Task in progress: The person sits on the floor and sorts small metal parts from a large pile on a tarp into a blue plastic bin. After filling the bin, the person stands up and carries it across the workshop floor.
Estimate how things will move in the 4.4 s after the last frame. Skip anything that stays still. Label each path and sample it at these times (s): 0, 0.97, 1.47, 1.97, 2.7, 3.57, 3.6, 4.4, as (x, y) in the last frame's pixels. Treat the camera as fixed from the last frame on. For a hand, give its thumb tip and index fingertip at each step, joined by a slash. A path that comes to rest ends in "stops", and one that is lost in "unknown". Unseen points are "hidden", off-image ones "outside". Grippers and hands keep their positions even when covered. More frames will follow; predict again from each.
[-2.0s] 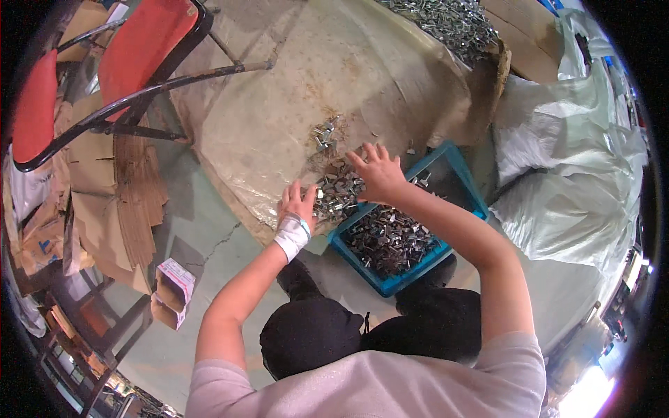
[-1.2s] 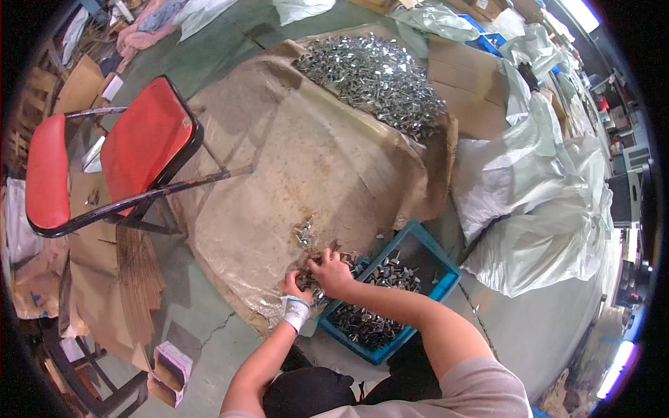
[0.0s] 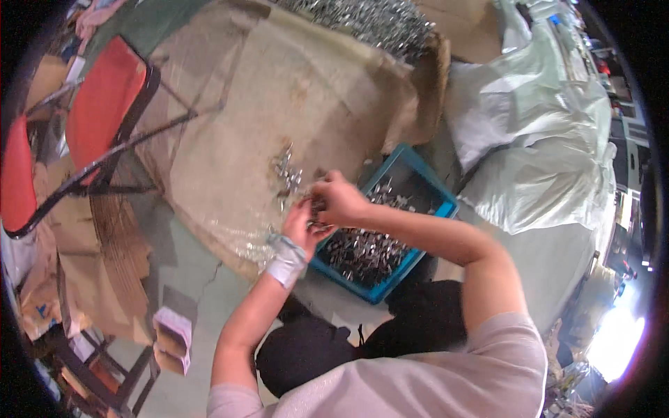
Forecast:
handful of small metal parts: hidden (316, 210) (296, 196) (337, 225) hidden hidden hidden hidden
left hand: (307, 203)/(315, 198) (310, 236)/(302, 207) (302, 204)/(290, 194) (334, 225)/(335, 217) (308, 237)/(319, 212) (302, 207)/(305, 200) (302, 206)/(305, 200) (280, 207)/(283, 196)
right hand: (323, 219)/(318, 197) (337, 212)/(327, 177) (307, 213)/(301, 185) (337, 244)/(332, 213) (359, 156)/(359, 151) (367, 164)/(366, 162) (367, 164)/(366, 162) (339, 181)/(329, 159)

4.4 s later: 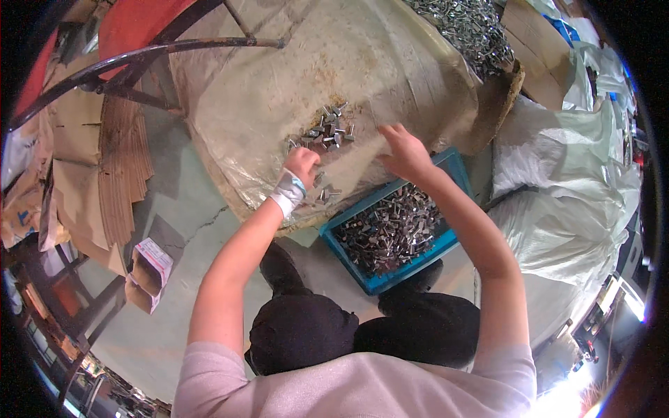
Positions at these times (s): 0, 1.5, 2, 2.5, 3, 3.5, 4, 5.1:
handful of small metal parts: (327, 130) (327, 130) (311, 157) (334, 181) hidden hidden hidden hidden
left hand: (307, 167)/(315, 158) (377, 236)/(385, 218) (304, 163)/(306, 150) (340, 191)/(339, 177) (314, 198)/(313, 184) (303, 204)/(300, 181) (312, 203)/(311, 183) (314, 193)/(313, 179)
right hand: (381, 162)/(378, 137) (405, 223)/(398, 204) (321, 170)/(318, 152) (338, 188)/(342, 175) (373, 189)/(368, 163) (318, 157)/(311, 147) (403, 207)/(403, 201) (353, 173)/(347, 166)

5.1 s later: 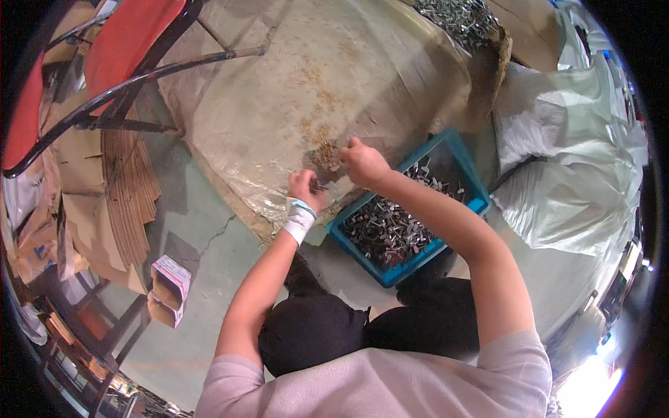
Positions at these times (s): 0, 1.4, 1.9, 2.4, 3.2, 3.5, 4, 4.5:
handful of small metal parts: (315, 185) (308, 183) (292, 193) (278, 193) (330, 203) hidden hidden hidden
left hand: (318, 191)/(315, 177) (309, 188)/(308, 167) (293, 197)/(292, 180) (278, 197)/(276, 188) (334, 210)/(337, 196) (350, 186)/(346, 160) (133, 82)/(113, 73) (137, 86)/(118, 89)
right hand: (354, 166)/(347, 160) (330, 192)/(323, 182) (389, 214)/(382, 203) (309, 205)/(308, 200) (388, 161)/(388, 153) (407, 134)/(405, 128) (416, 103)/(419, 96) (441, 92)/(462, 89)

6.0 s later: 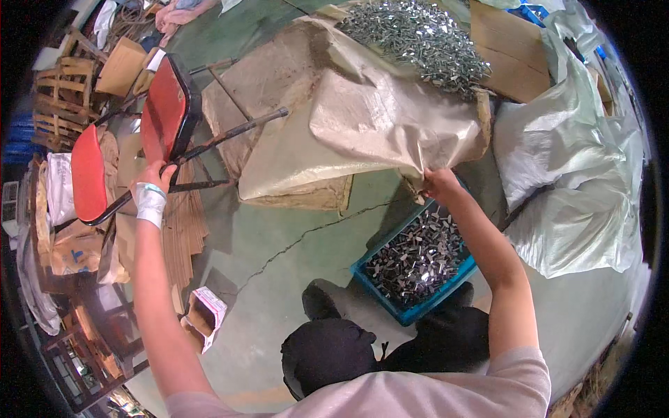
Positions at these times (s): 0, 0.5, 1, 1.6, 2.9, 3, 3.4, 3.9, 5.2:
blue plastic bin: (420, 251) (420, 251) (420, 251) (420, 251) (420, 251) (425, 253) (420, 253) (403, 245) (405, 264)
red folding chair: (144, 141) (144, 143) (142, 147) (144, 142) (178, 104) stops
beige plastic tarp: (350, 117) (348, 116) (342, 135) (332, 152) (347, 160) stops
left hand: (172, 166)/(161, 164) (170, 167)/(159, 165) (170, 172)/(160, 170) (174, 160)/(163, 160) (352, 294)/(349, 296) (369, 299)/(366, 308) (375, 291)/(373, 295) (324, 242)/(335, 252) (319, 267)/(325, 278)
right hand: (421, 161)/(418, 167) (428, 152)/(412, 153) (415, 144)/(402, 143) (401, 209)/(415, 207) (484, 207)/(489, 200) (476, 211)/(483, 203) (471, 210)/(479, 206) (467, 232)/(474, 238) (481, 248)/(477, 258)

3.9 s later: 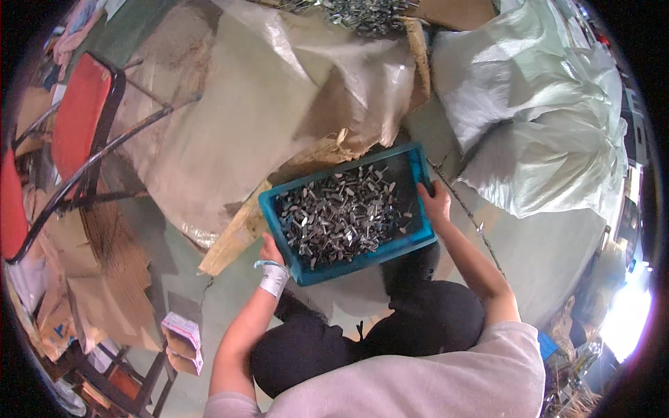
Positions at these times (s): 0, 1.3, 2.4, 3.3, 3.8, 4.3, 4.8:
blue plastic bin: (349, 213) (358, 232) hidden hidden hidden hidden hidden
left hand: (263, 232)/(279, 237) (267, 259)/(277, 266) outside outside outside outside outside
right hand: (419, 185)/(428, 189) (440, 202)/(437, 213) unknown

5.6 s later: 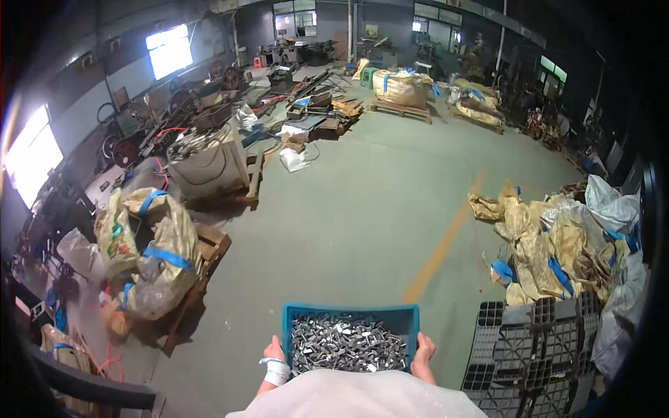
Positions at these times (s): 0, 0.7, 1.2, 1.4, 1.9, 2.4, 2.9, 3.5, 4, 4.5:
blue plastic bin: (350, 345) (391, 176) (397, 125) (394, 113) (392, 93) (388, 82) (381, 72) (374, 62) (364, 62) (357, 61)
left hand: (277, 331)/(284, 344) (342, 167)/(345, 178) (363, 119)/(364, 126) (364, 108)/(365, 114) (367, 91)/(369, 95) (368, 81)/(370, 84) (364, 72)/(366, 75) (358, 60)/(360, 63) (351, 60)/(352, 62) (344, 59)/(345, 61)
right hand: (422, 334)/(419, 343) (432, 178)/(432, 184) (426, 128)/(424, 130) (421, 115)/(420, 117) (412, 93)/(412, 94) (406, 82)/(405, 83) (396, 71)/(395, 72) (387, 62)/(387, 63) (378, 63)/(378, 63) (369, 61)/(369, 62)

